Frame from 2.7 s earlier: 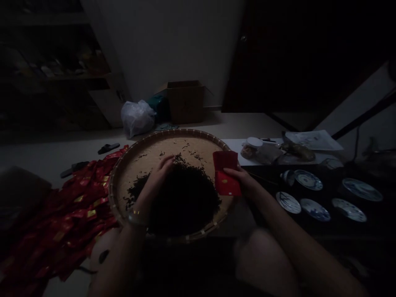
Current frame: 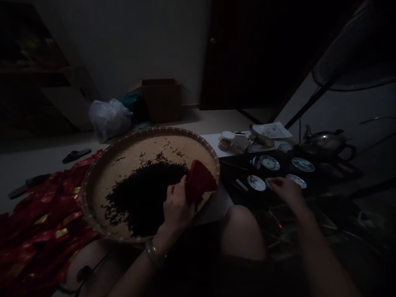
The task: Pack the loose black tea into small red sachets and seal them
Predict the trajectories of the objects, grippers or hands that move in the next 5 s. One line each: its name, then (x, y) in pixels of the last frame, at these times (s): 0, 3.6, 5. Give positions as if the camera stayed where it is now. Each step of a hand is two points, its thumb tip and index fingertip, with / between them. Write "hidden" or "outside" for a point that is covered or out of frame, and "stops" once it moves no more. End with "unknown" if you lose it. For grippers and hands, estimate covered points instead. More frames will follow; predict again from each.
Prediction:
stack of empty red sachets: (200, 181) (205, 175) (201, 171)
left hand: (192, 196)/(186, 176) (202, 184)/(200, 177) (157, 211)/(164, 198)

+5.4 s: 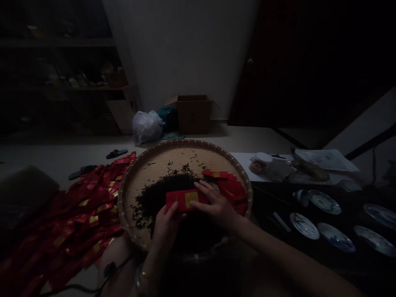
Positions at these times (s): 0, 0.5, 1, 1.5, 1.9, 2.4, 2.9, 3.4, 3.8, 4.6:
small red sachet with gold label: (185, 200) (184, 211) (170, 215) (170, 217) (170, 216) (171, 219) (170, 220) stops
black handheld heat sealer: (285, 227) (285, 227) (285, 227) (285, 227) (278, 226) (236, 215) (223, 209) (211, 212) (202, 213) (203, 210)
left hand: (178, 202)/(180, 200) (178, 210)/(175, 206) (169, 207)/(167, 204) (168, 208)/(165, 203) (169, 208)/(166, 203) (171, 210)/(170, 206) stops
right hand: (204, 206)/(191, 203) (195, 216)/(196, 203) (272, 228)/(265, 216) (294, 244)/(299, 238) (287, 245)/(288, 229) (254, 239)/(245, 223) (236, 220)/(231, 219) (223, 215)/(218, 209) (217, 214)/(209, 209) (215, 214)/(216, 214)

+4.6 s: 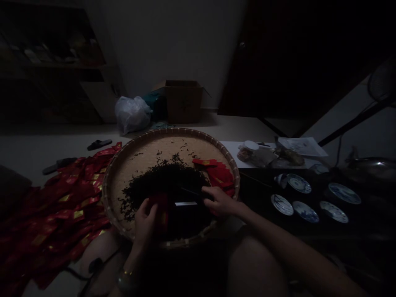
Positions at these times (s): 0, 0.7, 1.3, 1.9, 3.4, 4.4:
black handheld heat sealer: (193, 197) (206, 195) (203, 210) (203, 220) (213, 201) (210, 208)
right hand: (204, 201)/(206, 200) (204, 201)/(206, 203) (206, 212)/(209, 213) (211, 219)/(210, 216) (214, 187)/(224, 197) (167, 196)/(167, 198)

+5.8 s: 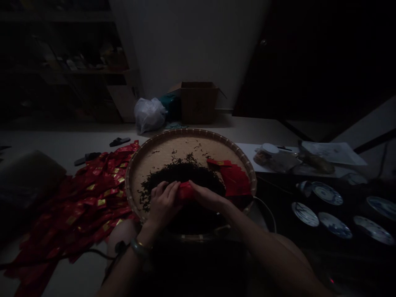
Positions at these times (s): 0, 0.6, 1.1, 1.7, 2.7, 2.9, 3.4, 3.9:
small red sachet with gold label: (184, 192) (172, 192) (169, 192) (175, 191) (176, 185) (177, 183) (172, 181) (184, 180)
left hand: (180, 197)/(180, 183) (174, 195)/(168, 184) (173, 195)/(166, 184) (178, 193)/(174, 175) (180, 186)/(176, 176) (180, 185)/(177, 176) (177, 184)/(171, 176) (183, 187)/(180, 174)
right hand: (187, 179)/(179, 191) (198, 190)/(194, 170) (198, 195)/(189, 182) (200, 180)/(199, 175) (199, 170)/(198, 166) (195, 177)/(194, 171) (178, 180)/(178, 180) (183, 182)/(183, 182)

